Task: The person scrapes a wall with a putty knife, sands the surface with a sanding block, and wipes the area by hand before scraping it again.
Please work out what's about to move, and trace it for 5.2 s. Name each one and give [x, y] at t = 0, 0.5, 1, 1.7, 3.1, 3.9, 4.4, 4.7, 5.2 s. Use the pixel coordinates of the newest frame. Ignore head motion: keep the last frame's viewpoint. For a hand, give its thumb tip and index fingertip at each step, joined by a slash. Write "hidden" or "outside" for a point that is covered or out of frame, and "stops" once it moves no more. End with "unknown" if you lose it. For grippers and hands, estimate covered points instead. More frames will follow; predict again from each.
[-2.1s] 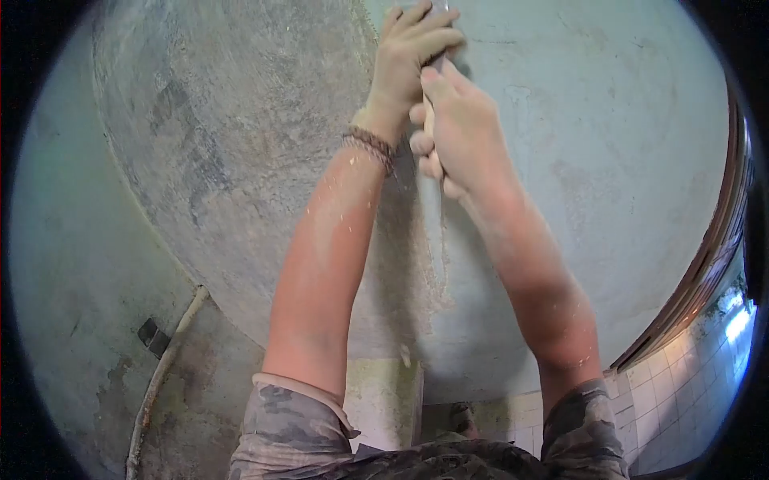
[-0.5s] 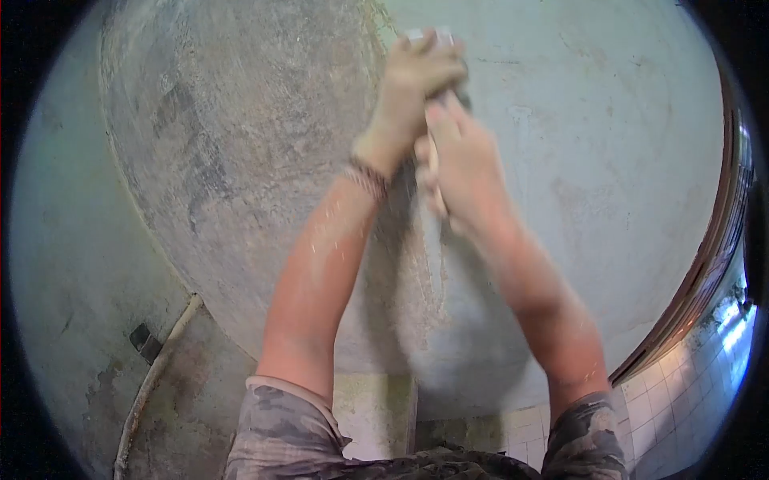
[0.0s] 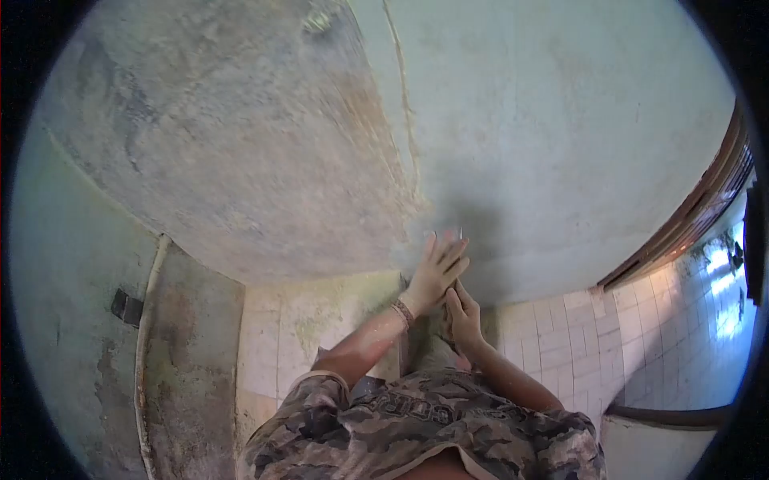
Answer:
metal putty knife with wooden handle: [449, 276] [432, 227] [431, 223] [435, 225] [426, 186] [429, 181] [433, 149] [436, 155] [426, 146]
left hand: [455, 272]/[465, 256] [439, 227]/[451, 210] [440, 225]/[449, 209] [446, 221]/[455, 212] [439, 186]/[445, 174] [445, 165]/[452, 153] [446, 139]/[454, 127] [455, 138]/[456, 133] [443, 135]/[446, 127]
right hand: [451, 287]/[450, 269] [433, 244]/[428, 227] [432, 243]/[428, 226] [435, 241]/[433, 223] [428, 209]/[419, 190] [430, 194]/[423, 171] [429, 173]/[426, 147] [442, 172]/[432, 145] [430, 163]/[421, 135]

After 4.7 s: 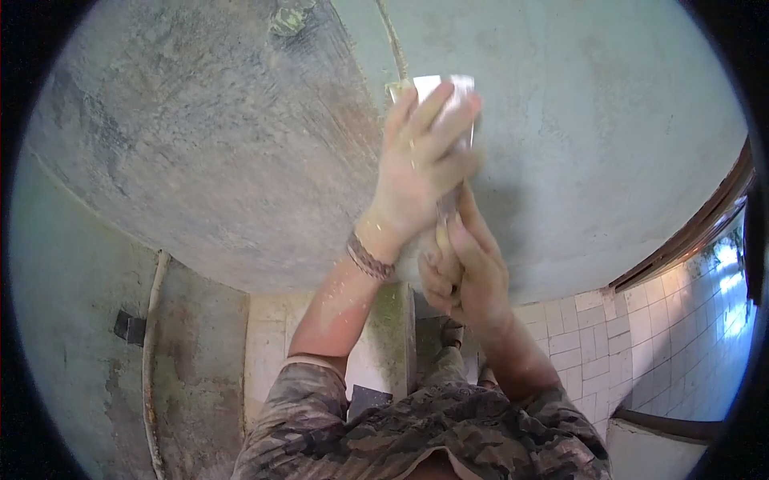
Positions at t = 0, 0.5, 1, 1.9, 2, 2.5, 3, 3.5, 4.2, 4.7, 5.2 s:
metal putty knife with wooden handle: [447, 186] [435, 176] [437, 174] [425, 100] [435, 137] [437, 146] [450, 196] [454, 184] [456, 164] [441, 98] outside
left hand: [470, 163]/[471, 156] [456, 159]/[459, 148] [459, 139]/[463, 128] [459, 74]/[463, 67] [464, 100]/[467, 95] [463, 99]/[464, 96] [469, 161]/[475, 154] [477, 143]/[476, 135] [479, 122]/[480, 111] [477, 62]/[470, 54] outside
right hand: [454, 213]/[443, 170] [439, 205]/[429, 160] [438, 194]/[429, 153] [429, 136]/[407, 104] [436, 161]/[417, 127] [435, 161]/[418, 126] [450, 217]/[445, 178] [457, 200]/[445, 160] [452, 185]/[434, 145] [440, 118]/[418, 83] outside

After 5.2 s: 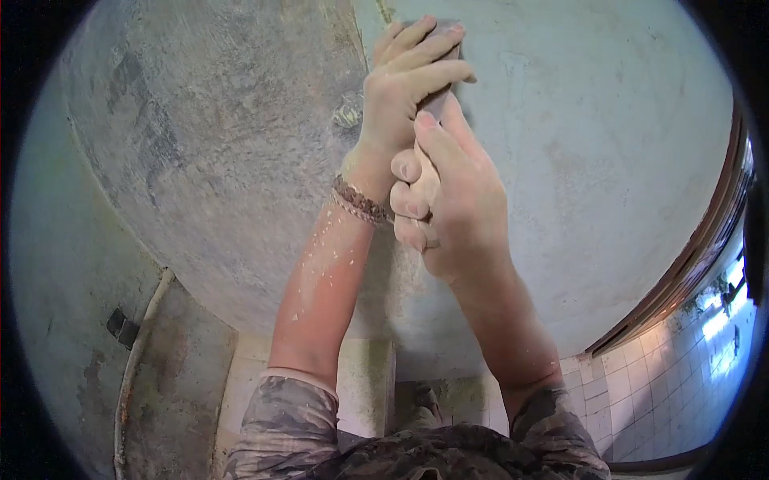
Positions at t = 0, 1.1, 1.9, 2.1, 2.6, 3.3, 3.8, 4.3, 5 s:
metal putty knife with wooden handle: [430, 110] [401, 17] outside outside outside [420, 288] [427, 268] [429, 256] [431, 245]
left hand: [460, 98]/[464, 92] [436, 20]/[438, 10] [425, 2]/outside outside outside [433, 276]/[438, 266] [441, 252]/[444, 246] [445, 232]/[447, 227] [448, 211]/[448, 207]
right hand: [429, 134]/[422, 109] [396, 30]/[376, 21] [371, 2]/outside outside outside [422, 304]/[424, 278] [426, 287]/[426, 262] [426, 264]/[416, 244] [432, 251]/[422, 224]

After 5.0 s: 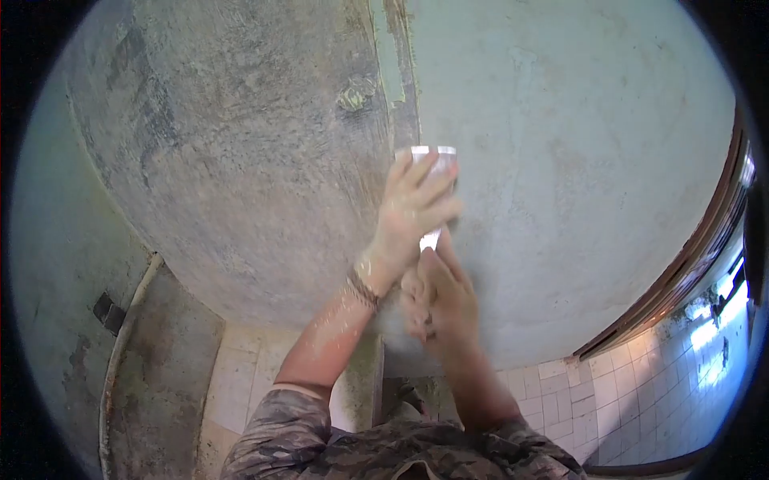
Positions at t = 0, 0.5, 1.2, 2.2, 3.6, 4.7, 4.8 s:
metal putty knife with wooden handle: [430, 234] [424, 191] [429, 191] [408, 62] [443, 294] [547, 409] [545, 404]
left hand: [449, 201]/[449, 196] [447, 172]/[445, 162] [449, 153]/[450, 145] [435, 63]/[446, 53] [441, 299]/[453, 278] outside [489, 77]/[462, 20]
right hand: [432, 239]/[422, 212] [429, 201]/[416, 171] [430, 190]/[422, 158] [401, 85]/[396, 62] [446, 323]/[437, 327] [533, 431]/[536, 419] [534, 427]/[537, 413]

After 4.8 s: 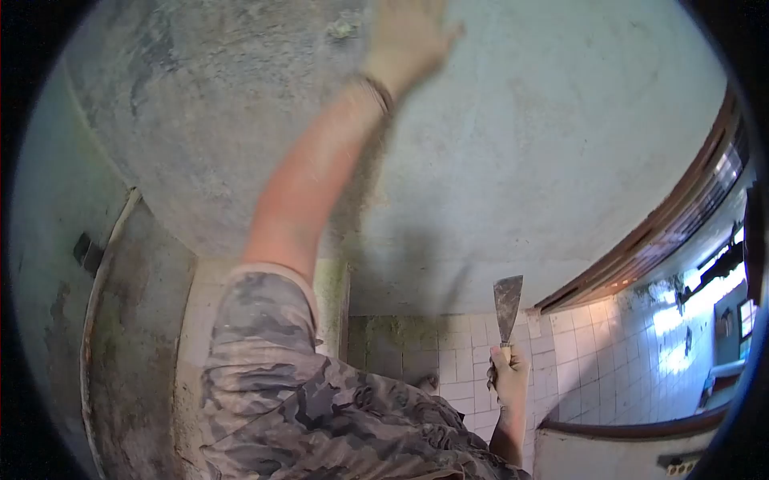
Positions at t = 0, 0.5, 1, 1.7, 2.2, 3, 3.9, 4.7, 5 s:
metal putty knife with wooden handle: [506, 324] [507, 282] [465, 188] [401, 129] [409, 247] [397, 224] [381, 230] stops
left hand: [459, 18]/outside [383, 17]/outside [386, 169]/[386, 137] [406, 122]/[418, 96] [406, 263]/[420, 244] [397, 210]/[398, 224] [371, 241]/[376, 246] [368, 247]/[369, 258] [373, 249]/[373, 259]
right hand: [496, 346]/[498, 334] [501, 305]/[500, 289] [472, 208]/[454, 196] [403, 139]/[389, 127] [414, 256]/[403, 271] [397, 229]/[388, 232] [390, 211]/[378, 218] [381, 213]/[371, 224] [385, 214]/[373, 230]

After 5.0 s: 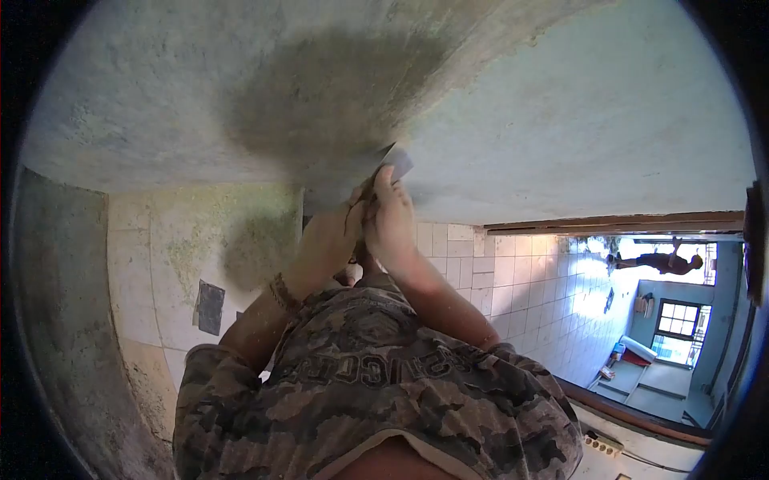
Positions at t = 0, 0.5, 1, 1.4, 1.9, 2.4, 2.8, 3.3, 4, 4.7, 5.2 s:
metal putty knife with wooden handle: [377, 186] [396, 183] [412, 177] [417, 175] [415, 188] [428, 174] [432, 196] [406, 198] [408, 189] [406, 190] [403, 194]
left hand: [364, 211]/[358, 217] [384, 205]/[384, 207] [395, 199]/[398, 199] [404, 200]/[407, 195] [408, 201]/[411, 199] [420, 195]/[425, 195] [408, 189]/[410, 195] [414, 167]/[420, 183] [421, 165]/[410, 186] [419, 163]/[407, 192] [410, 170]/[415, 198]
right hand: [397, 164]/[369, 182] [412, 163]/[397, 176] [424, 164]/[413, 168] [427, 159]/[419, 157] [422, 163]/[419, 159] [430, 150]/[425, 149] [432, 172]/[430, 172] [400, 211]/[386, 233] [388, 206]/[393, 190] [394, 198]/[391, 186] [397, 205]/[390, 197]

